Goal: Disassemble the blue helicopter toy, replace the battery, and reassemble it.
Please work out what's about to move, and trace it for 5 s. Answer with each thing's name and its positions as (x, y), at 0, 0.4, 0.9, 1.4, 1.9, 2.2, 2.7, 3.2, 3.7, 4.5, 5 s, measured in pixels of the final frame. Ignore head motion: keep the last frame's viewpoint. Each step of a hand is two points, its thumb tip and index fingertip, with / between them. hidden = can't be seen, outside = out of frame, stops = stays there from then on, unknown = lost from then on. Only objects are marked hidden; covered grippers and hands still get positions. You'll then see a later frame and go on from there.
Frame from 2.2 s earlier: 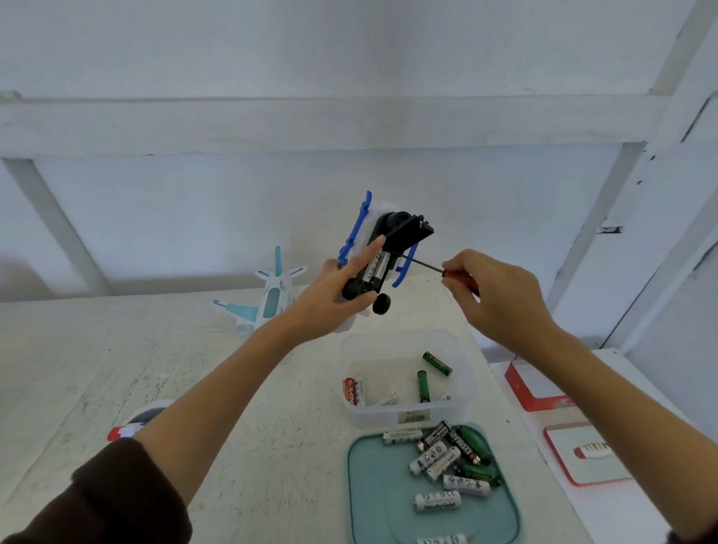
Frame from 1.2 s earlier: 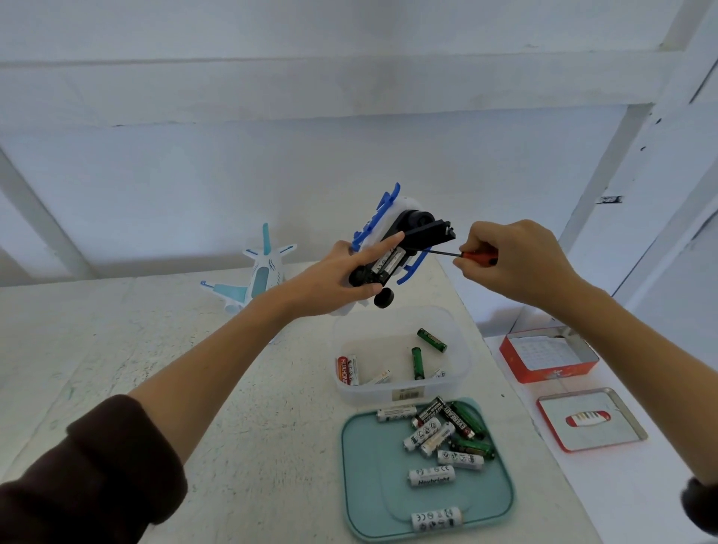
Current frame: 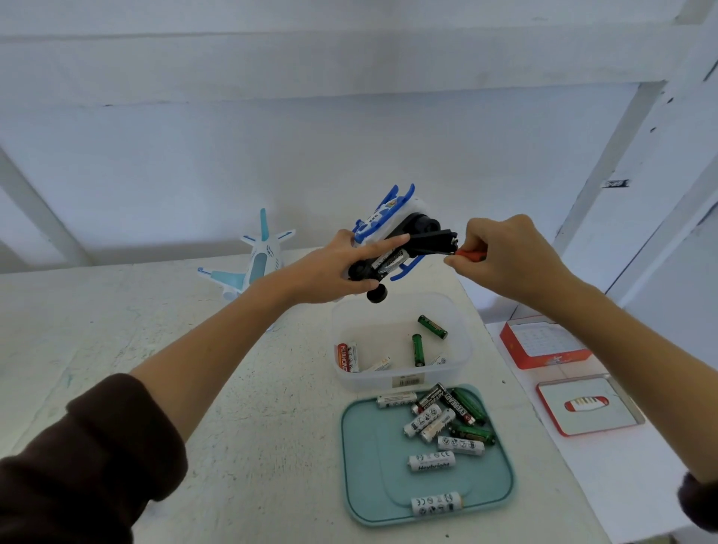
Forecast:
blue and white toy helicopter: (393, 238) (386, 238) (387, 241) (392, 248) (390, 236) (393, 237) (392, 227) (384, 219) (388, 226) stops
red-handled screwdriver: (459, 254) (458, 260) (445, 262) (448, 281) (441, 272) (440, 269) (443, 279) (436, 279) (450, 235) (457, 237) (473, 272)
black and silver battery: (393, 262) (386, 262) (388, 264) (382, 286) (384, 275) (388, 276) (412, 329) stops
white battery: hidden hidden hidden hidden hidden hidden hidden (379, 230) (379, 236) (383, 240) (378, 340)
left hand: (381, 276)/(406, 225) (376, 277)/(399, 226) (376, 280)/(399, 230) (378, 286)/(405, 237) (379, 275)/(405, 224) (382, 274)/(408, 227) (387, 263)/(406, 212) (385, 248)/(388, 195) (383, 255)/(391, 202) (384, 259)/(395, 208) (378, 262)/(394, 212)
right hand: (449, 255)/(475, 257) (447, 265)/(474, 266) (434, 262)/(457, 262) (440, 283)/(466, 281) (441, 289)/(458, 283) (439, 281)/(453, 277) (434, 288)/(459, 291) (425, 280)/(452, 291) (438, 238)/(467, 245) (444, 236)/(475, 241) (465, 273)/(497, 276)

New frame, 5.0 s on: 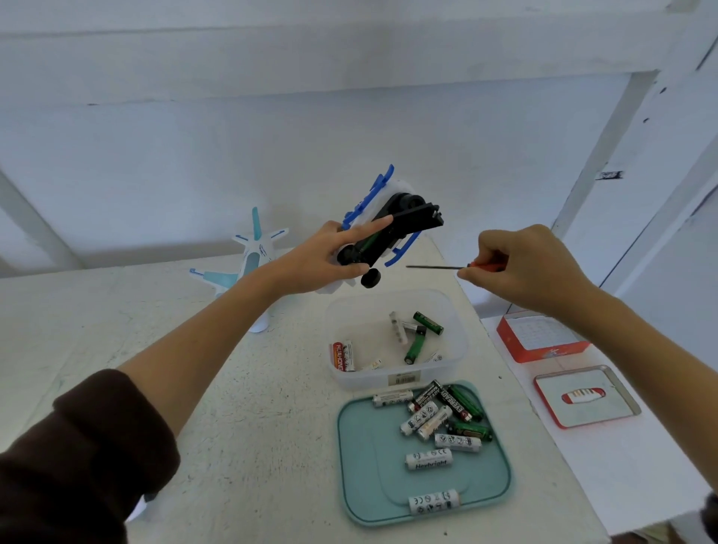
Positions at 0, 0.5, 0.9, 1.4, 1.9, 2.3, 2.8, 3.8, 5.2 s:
blue and white toy helicopter: (379, 228) (382, 217) (378, 207) (382, 218) (391, 224) (396, 228) (282, 244) (226, 305) (219, 318)
red-handled screwdriver: (467, 268) (418, 266) (421, 271) (439, 232) (448, 251) (464, 270) (348, 358) (279, 461) (279, 461)
green battery: (367, 243) (373, 231) (374, 216) (375, 231) (389, 257) (426, 324) stops
white battery: (429, 459) (429, 459) (429, 459) (429, 459) (429, 459) (429, 459) (429, 459) (429, 459) (224, 321)
left hand: (372, 259)/(386, 208) (378, 248)/(384, 194) (377, 235)/(374, 181) (371, 248)/(381, 194) (380, 264)/(404, 215) (383, 265)/(408, 219) (287, 277)/(271, 220) (247, 334)/(205, 286) (245, 351)/(200, 300)
right hand: (459, 268)/(491, 271) (410, 269)/(433, 276) (415, 269)/(431, 284) (431, 234)/(456, 237) (440, 255)/(463, 255) (454, 277)/(478, 275) (357, 362)/(357, 353) (363, 460)/(351, 448) (237, 318)/(227, 314)

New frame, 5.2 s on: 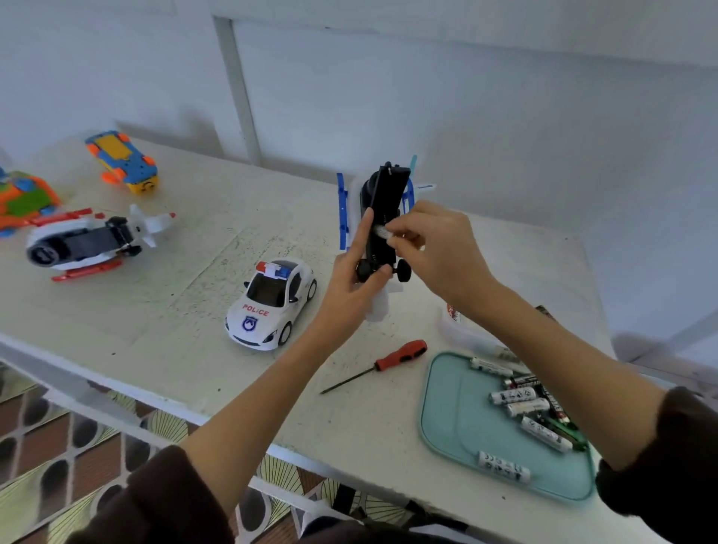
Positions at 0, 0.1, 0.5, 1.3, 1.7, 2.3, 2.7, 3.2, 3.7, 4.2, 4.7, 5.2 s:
blue and white toy helicopter: (379, 230) (380, 232) (382, 231) (381, 230) (386, 230) (394, 237) (391, 236) (387, 236) (391, 234) stops
white battery: (384, 233) (384, 235) (383, 238) (381, 245) (384, 248) (389, 249) (387, 246) (383, 246) (387, 251) stops
white battery: (504, 468) (504, 468) (504, 468) (504, 468) (504, 468) (504, 468) (501, 466) (460, 336) (397, 242) (404, 245) (401, 247) (400, 255)
left hand: (388, 265)/(370, 209) (387, 267)/(374, 212) (390, 267)/(382, 213) (386, 268)/(376, 211) (391, 268)/(384, 213) (393, 273)/(388, 217) (390, 267)/(384, 215) (386, 266)/(381, 215) (396, 265)/(388, 212) stops
right hand: (394, 235)/(387, 228) (394, 232)/(385, 230) (389, 229)/(383, 228) (379, 247)/(375, 228) (381, 244)/(392, 254) (430, 314)/(412, 295) (491, 479)/(458, 446) (457, 335)/(441, 321) (404, 243)/(408, 243) (408, 256)/(395, 244) (401, 260)/(399, 255) (398, 239)/(393, 234)

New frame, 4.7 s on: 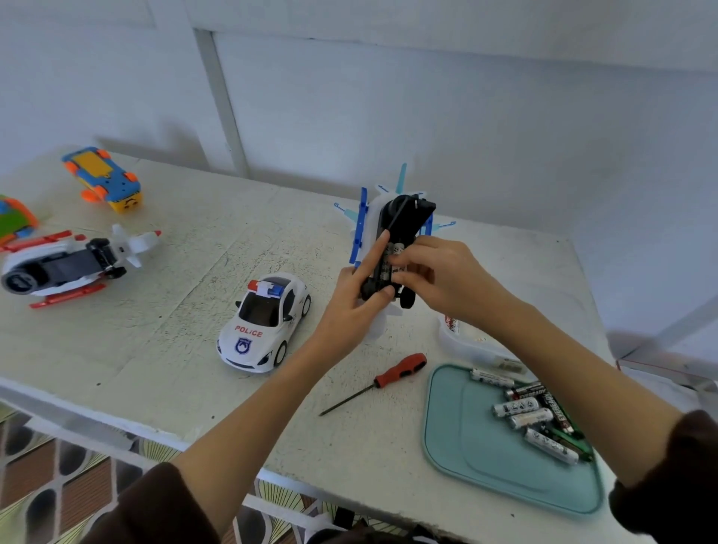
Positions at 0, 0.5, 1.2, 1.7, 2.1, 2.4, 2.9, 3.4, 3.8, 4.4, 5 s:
blue and white toy helicopter: (390, 248) (391, 247) (386, 247) (381, 244) (383, 243) (388, 244) (377, 244) (371, 245) stops
white battery: (384, 268) (386, 265) (382, 262) (378, 257) (380, 256) (383, 257) (373, 256) hidden hidden hidden hidden
white battery: (396, 260) (395, 268) (393, 262) (389, 258) (392, 259) (396, 261) (384, 257) (379, 266) hidden hidden (378, 256)
white battery: (516, 407) (516, 407) (516, 407) (516, 407) (516, 407) (507, 409) (434, 293) (366, 257) (369, 257) (373, 253) (367, 256)
left hand: (392, 281)/(384, 227) (390, 280)/(385, 228) (386, 279)/(379, 228) (384, 280)/(378, 228) (378, 282)/(373, 229) (381, 281)/(379, 230) (377, 279)/(372, 228) (371, 280)/(368, 231) (377, 282)/(371, 231) stops
right hand: (396, 274)/(395, 268) (393, 252)/(387, 247) (395, 254)/(394, 249) (419, 258)/(409, 243) (507, 399)/(486, 385) (492, 401)/(480, 393) (433, 280)/(426, 277) (375, 237)/(378, 236) (371, 246)/(374, 237) (369, 257)/(374, 259) (376, 265)/(379, 240)

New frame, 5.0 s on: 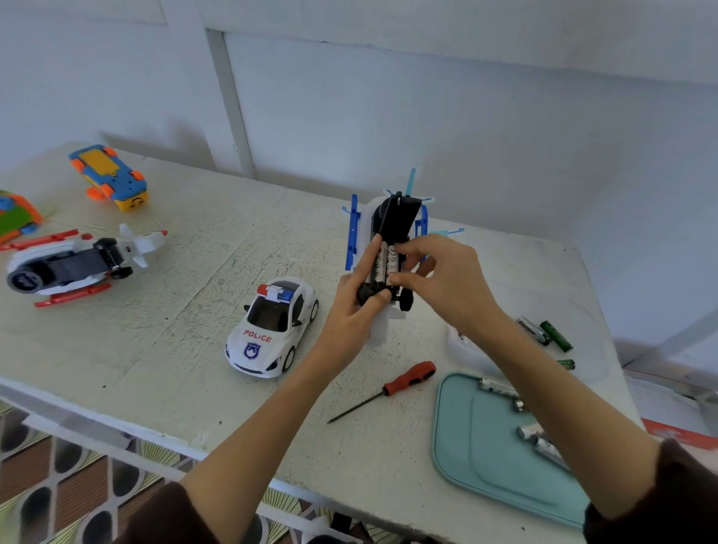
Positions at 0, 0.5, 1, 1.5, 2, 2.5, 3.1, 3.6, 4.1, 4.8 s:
blue and white toy helicopter: (384, 251) (381, 249) (379, 250) (375, 250) (377, 250) (376, 251) (366, 243) (362, 241) (372, 242) (376, 244)
red-handled screwdriver: (385, 390) (385, 390) (385, 390) (385, 390) (385, 390) (385, 390) (387, 390) (393, 343) (441, 278) (437, 279)
left hand: (390, 289)/(382, 237) (387, 288)/(378, 234) (378, 288)/(372, 237) (397, 287)/(365, 228) (378, 283)/(362, 235) (398, 286)/(364, 233) (384, 279)/(352, 228) (377, 273)/(348, 224) (387, 278)/(359, 225) (390, 279)/(364, 226)
right hand: (389, 272)/(392, 247) (389, 267)/(391, 252) (413, 196)/(400, 183) (400, 261)/(393, 253) (397, 278)/(389, 269) (400, 283)/(390, 271) (412, 398)/(398, 370) (402, 350)/(399, 334) (450, 275)/(445, 272) (446, 273)/(438, 273)

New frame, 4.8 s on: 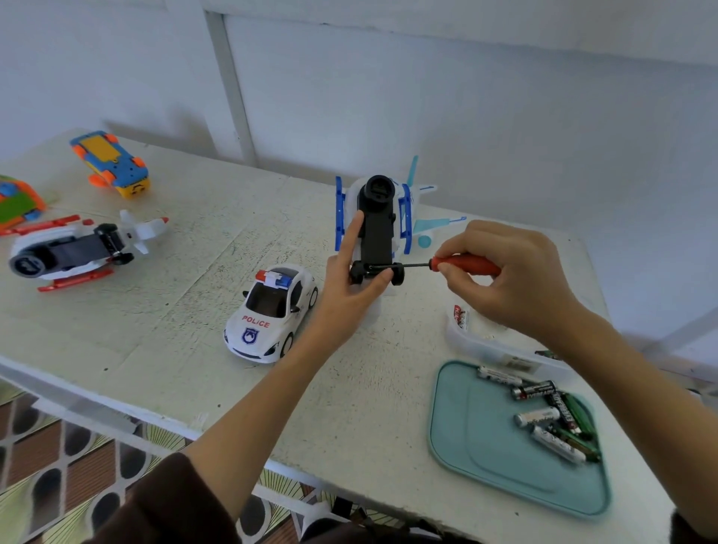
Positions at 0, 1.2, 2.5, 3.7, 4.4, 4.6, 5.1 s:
blue and white toy helicopter: (375, 230) (377, 230) (376, 230) (370, 228) (372, 231) (371, 232) (364, 132)
red-handled screwdriver: (434, 265) (408, 242) (409, 225) (448, 291) (386, 382) stops
left hand: (389, 267)/(363, 212) (392, 268)/(366, 213) (398, 265)/(367, 212) (383, 267)/(357, 214) (382, 267)/(358, 216) (388, 266)/(361, 214) (386, 195)/(296, 121)
right hand: (443, 258)/(435, 258) (404, 223)/(410, 220) (389, 218)/(408, 216) (455, 285)/(441, 287) (399, 385)/(385, 375) (412, 321)/(399, 316) (366, 145)/(387, 48)

